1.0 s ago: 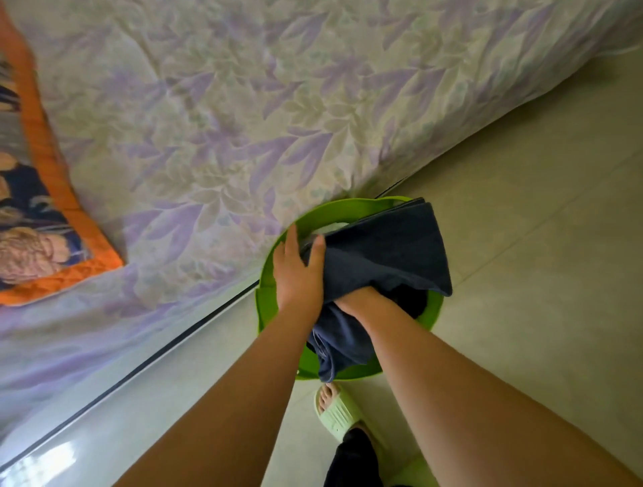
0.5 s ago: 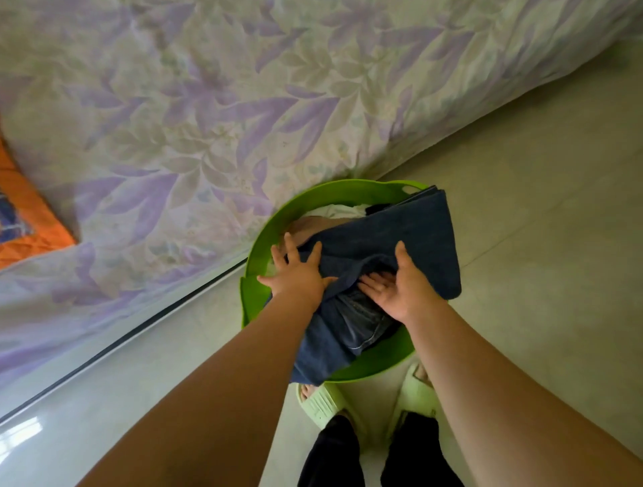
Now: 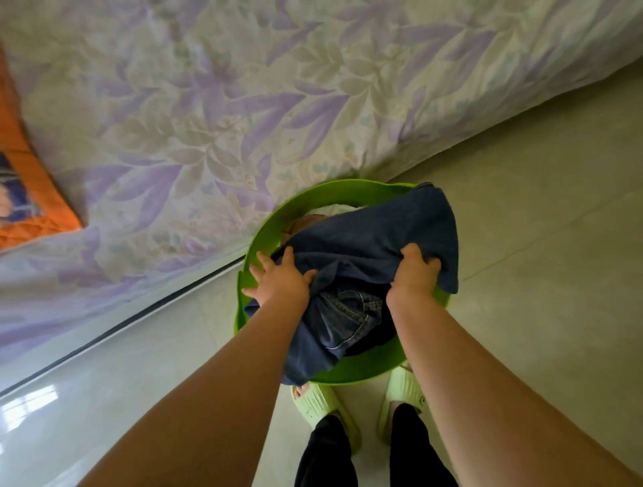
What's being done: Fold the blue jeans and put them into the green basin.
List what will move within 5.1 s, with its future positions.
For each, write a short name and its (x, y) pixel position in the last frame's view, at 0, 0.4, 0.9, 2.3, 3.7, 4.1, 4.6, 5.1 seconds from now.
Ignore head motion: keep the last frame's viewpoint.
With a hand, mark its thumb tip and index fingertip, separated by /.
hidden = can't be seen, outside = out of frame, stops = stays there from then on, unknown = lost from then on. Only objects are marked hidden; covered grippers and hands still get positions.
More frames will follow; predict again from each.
blue jeans: (357, 263) (343, 250) (346, 251) (335, 253) (319, 265) (318, 265) (315, 262) (265, 295)
green plastic basin: (344, 282) (344, 282) (344, 282) (344, 282) (344, 282) (344, 282) (340, 273) (292, 305)
left hand: (312, 269)/(289, 244) (274, 280)/(258, 270) (319, 298)/(268, 278) (332, 258)/(294, 238) (381, 268)/(332, 272) (460, 259)/(408, 257) (438, 254)/(423, 252) (388, 287)/(380, 281)
right hand: (406, 248)/(419, 247) (320, 285)/(319, 265) (328, 265)/(345, 270) (358, 245)/(373, 247) (419, 265)/(412, 253) (461, 258)/(431, 244) (445, 236)/(436, 239) (382, 272)/(383, 278)

